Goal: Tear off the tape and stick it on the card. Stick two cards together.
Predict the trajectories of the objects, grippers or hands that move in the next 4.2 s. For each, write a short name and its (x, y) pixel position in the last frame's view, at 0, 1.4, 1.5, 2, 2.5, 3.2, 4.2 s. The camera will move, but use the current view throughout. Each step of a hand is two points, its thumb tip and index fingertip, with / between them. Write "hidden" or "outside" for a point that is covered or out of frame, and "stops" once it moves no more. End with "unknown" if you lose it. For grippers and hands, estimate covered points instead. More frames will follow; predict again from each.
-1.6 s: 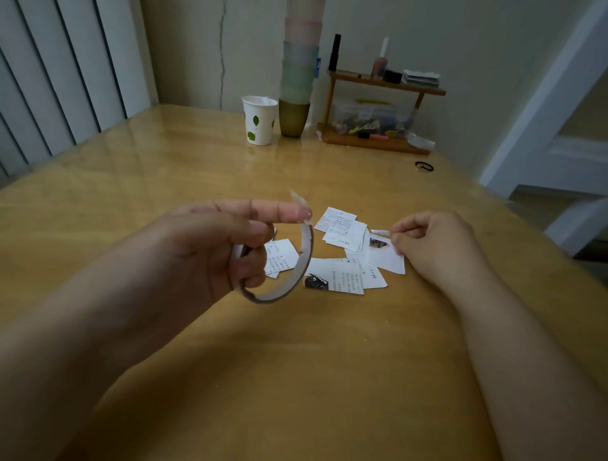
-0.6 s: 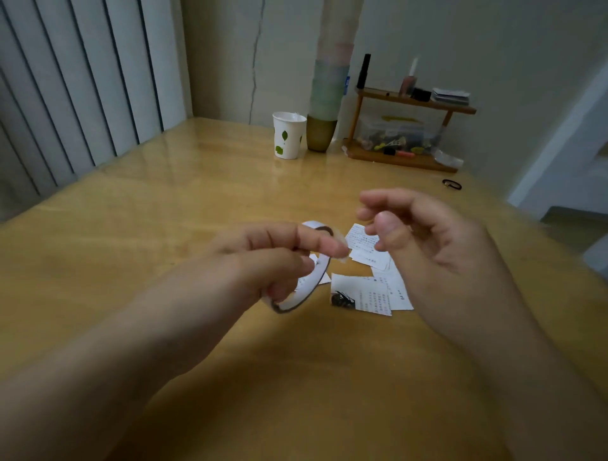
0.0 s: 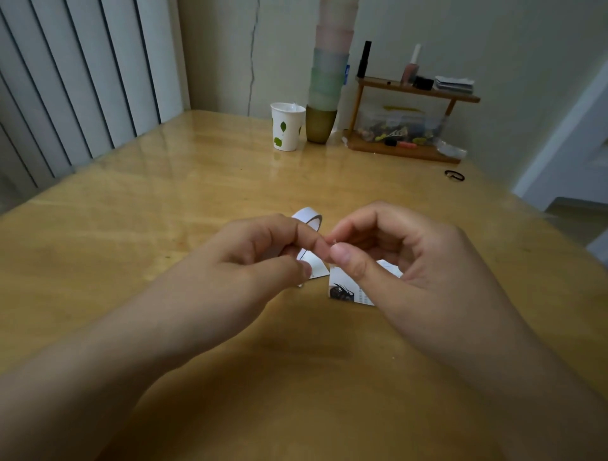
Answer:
white double-sided tape roll: (302, 233) (276, 230) (275, 231) (259, 226) (270, 241) (260, 247) (263, 250)
text card with black picture: (350, 288) (357, 292) (362, 290) (331, 311) (317, 321) (312, 325) (318, 324)
clear piece of adhesive tape: (329, 247) hidden hidden (326, 205) (317, 204) (313, 320) (315, 320)
left hand: (324, 272)/(347, 259) (289, 268)/(323, 272) (287, 267)/(321, 269) (281, 262)/(304, 258) (300, 296)/(289, 302) (294, 302)/(297, 310) (326, 316)/(296, 306)
right hand: (328, 251)/(322, 251) (341, 299)/(340, 216) (346, 299)/(344, 215) (323, 316)/(315, 200) (308, 327)/(304, 198) (336, 311)/(310, 329) (343, 309)/(309, 312)

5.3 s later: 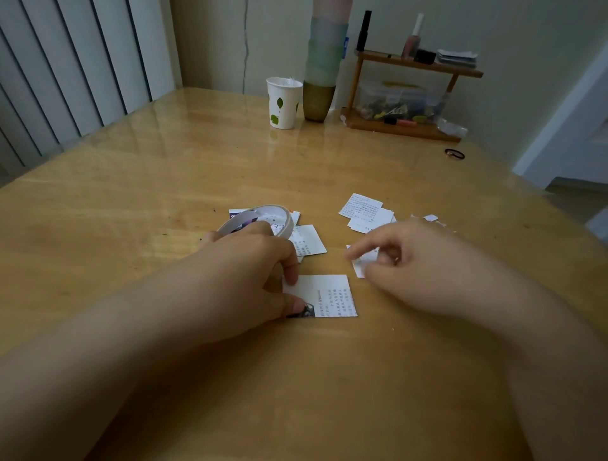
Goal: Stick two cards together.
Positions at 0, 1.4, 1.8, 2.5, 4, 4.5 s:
white double-sided tape roll: (259, 224) (272, 231) (263, 237) (241, 217) (248, 217) (277, 197)
text card with black picture: (320, 296) (330, 298) (305, 235) (285, 201) (296, 213) (312, 202)
white card with printed text: (364, 261) (383, 209) (376, 228) (355, 250) (308, 268) (308, 268)
white card with brown photo: (413, 235) (413, 235) hidden hidden (402, 185) (329, 238)
left hand: (317, 297)/(300, 277) (312, 301)/(306, 276) (305, 254)/(304, 238) (291, 215)/(281, 197) (288, 217)/(285, 217) (294, 207)/(311, 231)
right hand: (359, 260)/(340, 262) (373, 195)/(381, 191) (366, 197)/(376, 224) (357, 222)/(348, 219) (409, 170)/(406, 173) (325, 230)/(337, 243)

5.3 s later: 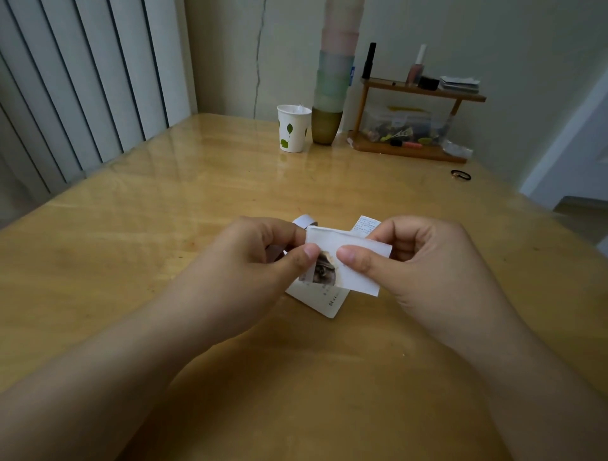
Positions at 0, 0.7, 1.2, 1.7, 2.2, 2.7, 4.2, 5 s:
white double-sided tape roll: (299, 225) (305, 229) (302, 224) (289, 222) (290, 235) (278, 196) (258, 208) (274, 241)
text card with black picture: (328, 229) hidden hidden hidden hidden (351, 235) (342, 283) (332, 294)
white card with brown photo: (345, 261) (346, 263) (341, 252) (337, 259) (342, 259) (351, 237) hidden hidden
left hand: (322, 240)/(327, 261) (326, 249)/(324, 281) (329, 240)/(314, 270) (328, 232)/(313, 247) (320, 236)/(317, 250) (339, 239)/(338, 244) (321, 266)/(317, 242) (328, 285)/(331, 280)
right hand: (334, 253)/(358, 264) (334, 246)/(355, 261) (342, 234)/(360, 243) (343, 237)/(359, 245) (352, 226)/(375, 241) (364, 219)/(361, 233) (341, 276)/(357, 289) (331, 278)/(335, 288)

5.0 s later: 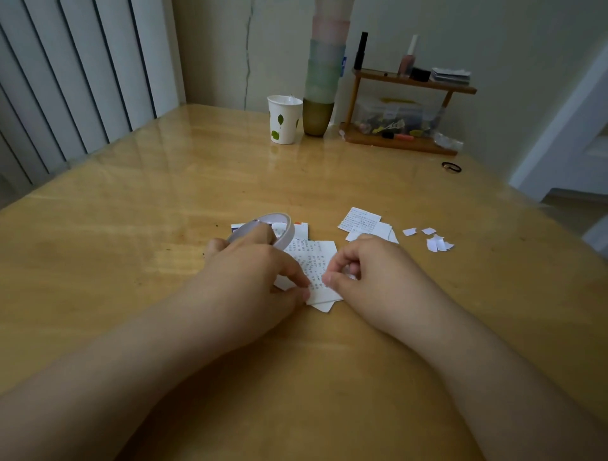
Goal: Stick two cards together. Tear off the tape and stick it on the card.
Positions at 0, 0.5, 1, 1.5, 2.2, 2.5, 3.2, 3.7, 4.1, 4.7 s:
white double-sided tape roll: (263, 232) (264, 233) (265, 232) (264, 234) (263, 233) (273, 221) (308, 226) (305, 215) (310, 223) (309, 220)
text card with black picture: (321, 283) (322, 283) (324, 282) (327, 282) (334, 277) (320, 278) stops
left hand: (318, 276)/(322, 270) (319, 278)/(323, 271) (319, 279)/(322, 272) (320, 279)/(322, 271) (308, 266)/(324, 257) (274, 223)/(300, 178) (321, 251)/(323, 235) (326, 254)/(331, 247) (328, 256)/(341, 240) (317, 258)/(336, 240)
right hand: (322, 268)/(325, 278) (316, 266)/(321, 278) (331, 269)/(331, 282) (340, 271)/(341, 286) (354, 255)/(350, 237) (343, 268)/(312, 255) (321, 239)/(311, 210) (319, 237)/(316, 198) (321, 241)/(324, 225) (316, 239)/(330, 224)

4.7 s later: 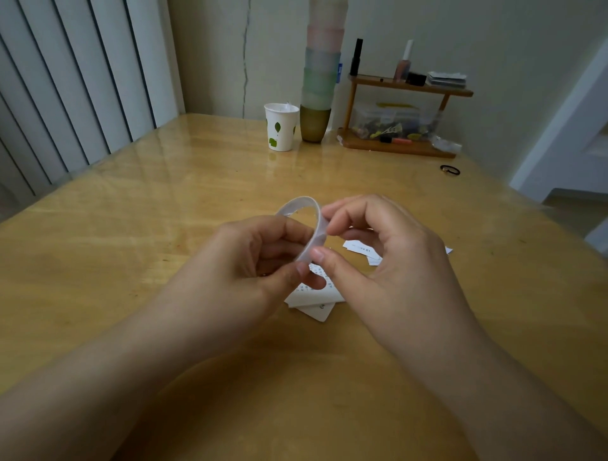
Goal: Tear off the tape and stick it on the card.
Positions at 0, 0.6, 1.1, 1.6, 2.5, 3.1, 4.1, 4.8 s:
white double-sided tape roll: (302, 230) (301, 235) (303, 233) (297, 241) (287, 253) (308, 284) (303, 292) (308, 303)
white-backed piece of tape: hidden (317, 236) (308, 246) (302, 252) (319, 215) (306, 208) (301, 213) (320, 224)
left hand: (311, 267)/(330, 249) (321, 258)/(319, 259) (317, 252)/(315, 263) (302, 248)/(297, 276) (281, 221)/(288, 207) (290, 228)/(334, 213) (302, 241)/(329, 238) (315, 269)/(341, 242)
right hand: (310, 248)/(323, 233) (310, 247)/(320, 238) (311, 248)/(306, 245) (307, 254)/(307, 257) (329, 230)/(301, 220) (341, 237)/(294, 207) (361, 230)/(311, 190) (364, 226)/(325, 212)

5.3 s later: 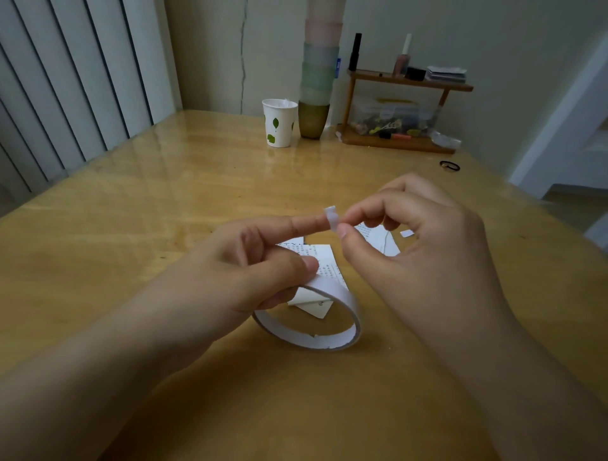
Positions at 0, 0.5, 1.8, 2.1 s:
white-backed piece of tape: (333, 218) (340, 207) (348, 209) (351, 214)
left hand: (320, 269)/(356, 217) (331, 281)/(359, 197) (333, 283)/(363, 206) (338, 287)/(366, 207)
right hand: (339, 223)/(338, 225) (344, 218)/(342, 214) (347, 217)/(347, 217) (353, 218)/(348, 222)

